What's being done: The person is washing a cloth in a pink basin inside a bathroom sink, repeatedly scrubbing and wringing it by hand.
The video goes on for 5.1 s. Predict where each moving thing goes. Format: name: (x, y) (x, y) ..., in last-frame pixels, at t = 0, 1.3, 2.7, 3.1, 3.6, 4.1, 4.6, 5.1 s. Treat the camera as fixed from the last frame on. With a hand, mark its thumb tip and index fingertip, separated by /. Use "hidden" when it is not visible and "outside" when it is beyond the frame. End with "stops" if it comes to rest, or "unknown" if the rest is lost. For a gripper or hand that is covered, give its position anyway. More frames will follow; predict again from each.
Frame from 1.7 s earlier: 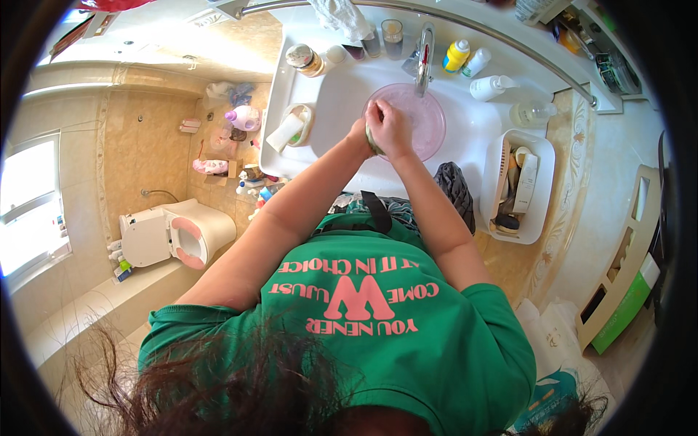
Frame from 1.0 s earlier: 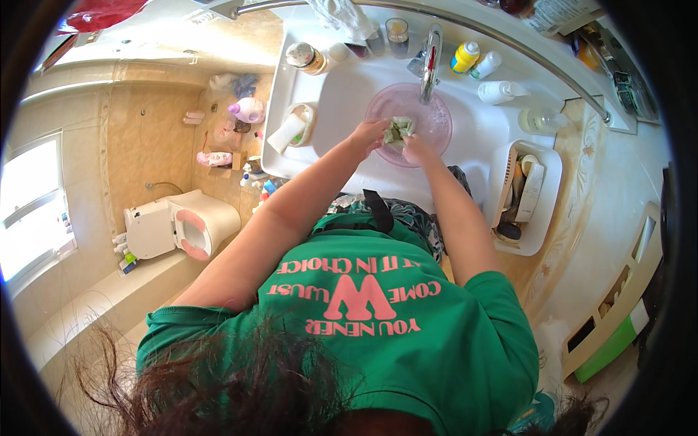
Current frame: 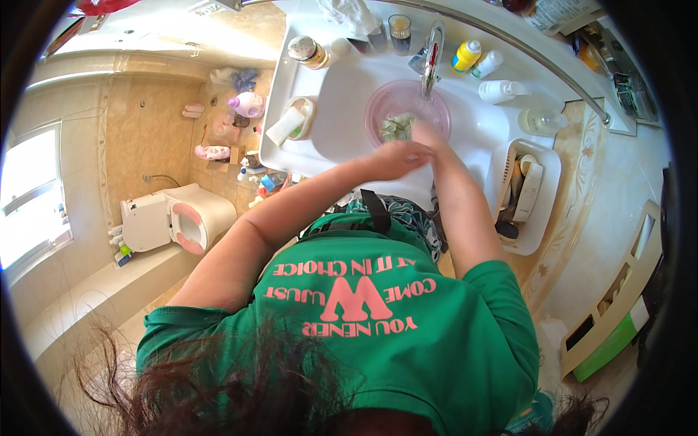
light green cloth: (398, 128) (399, 130) (423, 116) (422, 122) (413, 117) (428, 109) (410, 130) (405, 137)
left hand: (427, 164)/(434, 156) (394, 117)/(389, 117) (496, 189)/(506, 191) (424, 99)/(432, 99) (486, 176)/(496, 176) (411, 111)/(416, 119) (384, 116)/(388, 124) (377, 114)/(383, 123)
right hand: (414, 130)/(413, 129) (412, 113)/(417, 120) (420, 83)/(426, 89) (416, 92)/(423, 90) (417, 82)/(424, 88) (433, 82)/(436, 85) (415, 112)/(418, 108) (404, 122)/(401, 122)

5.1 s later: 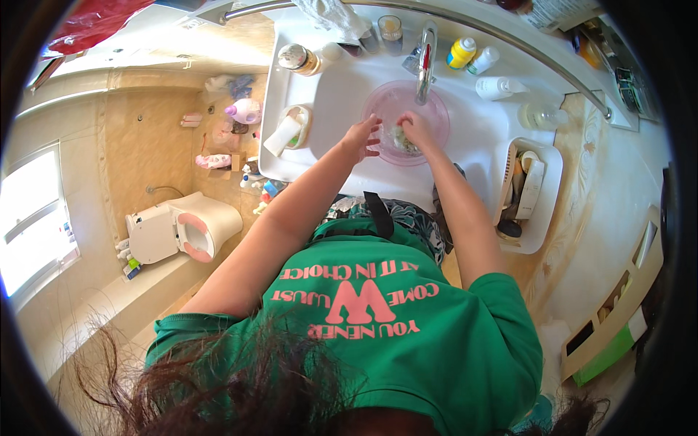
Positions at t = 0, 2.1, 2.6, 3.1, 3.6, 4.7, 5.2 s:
light green cloth: (405, 138) (380, 131) (376, 114) (398, 128) (395, 129) (373, 119) (404, 121)
left hand: (376, 117)/(382, 125) (372, 105)/(384, 119) (370, 94)/(393, 102) (379, 112)/(384, 117) (377, 124)/(379, 126) (376, 102)/(390, 111) (386, 116)/(386, 117)
right hand: (403, 123)/(400, 123) (388, 126)/(381, 117) (358, 124)/(358, 116) (418, 110)/(416, 102) (407, 144)/(410, 139) (357, 117)/(367, 117) (420, 118)/(429, 104)

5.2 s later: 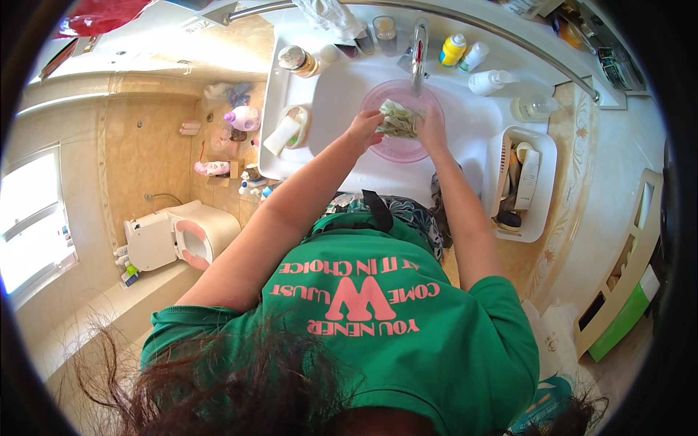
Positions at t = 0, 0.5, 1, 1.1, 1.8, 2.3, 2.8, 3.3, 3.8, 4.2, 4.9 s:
light green cloth: (399, 120) (400, 131) (373, 118) (369, 116) (381, 128) (397, 124) (388, 128) (389, 111) (395, 116) (391, 111) (386, 122)
left hand: (382, 115)/(382, 117) (373, 123)/(376, 125) (369, 99)/(389, 110) (367, 93)/(390, 104) (377, 107)/(386, 115) (378, 122)/(380, 125) (371, 112)/(374, 121) (364, 98)/(384, 102) (378, 102)/(383, 105) (368, 118)/(374, 119) (368, 111)/(372, 119)
right hand: (415, 116)/(423, 103) (407, 152)/(402, 143) (381, 129)/(374, 122) (369, 134)/(362, 126) (391, 110)/(390, 106) (409, 145)/(407, 138) (386, 113)/(391, 115) (349, 117)/(358, 112) (427, 106)/(427, 107) (398, 136)/(393, 120) (387, 113)/(381, 112)

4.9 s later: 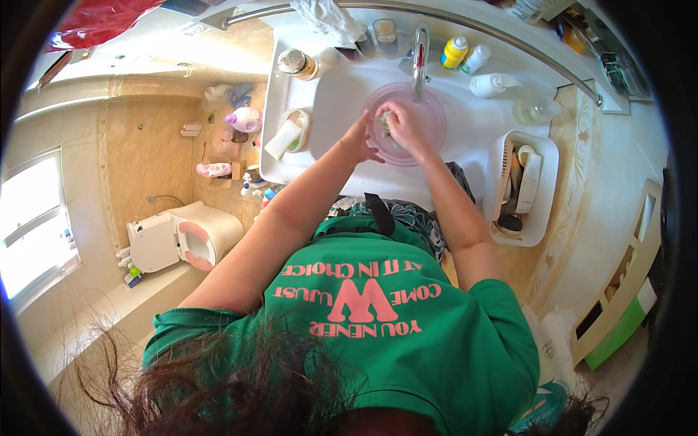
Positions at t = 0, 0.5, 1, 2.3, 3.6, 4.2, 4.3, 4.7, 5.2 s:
light green cloth: (387, 125) (387, 113) (401, 124) (367, 124) (387, 120) (401, 126) (401, 126) (398, 130) (393, 133)
left hand: (369, 114)/(374, 122) (367, 109)/(380, 109) (383, 112)/(386, 114) (369, 101)/(386, 104) (346, 96)/(351, 101) (393, 129)/(390, 124) (395, 129)/(391, 123) (392, 112)/(398, 112) (374, 124)/(371, 111)
right hand: (389, 116)/(382, 115) (356, 120)/(357, 119) (426, 118)/(426, 115) (359, 146)/(356, 136) (427, 127)/(430, 121) (415, 115)/(406, 110) (411, 119)/(404, 110) (409, 116)/(414, 106) (418, 121)/(415, 125)

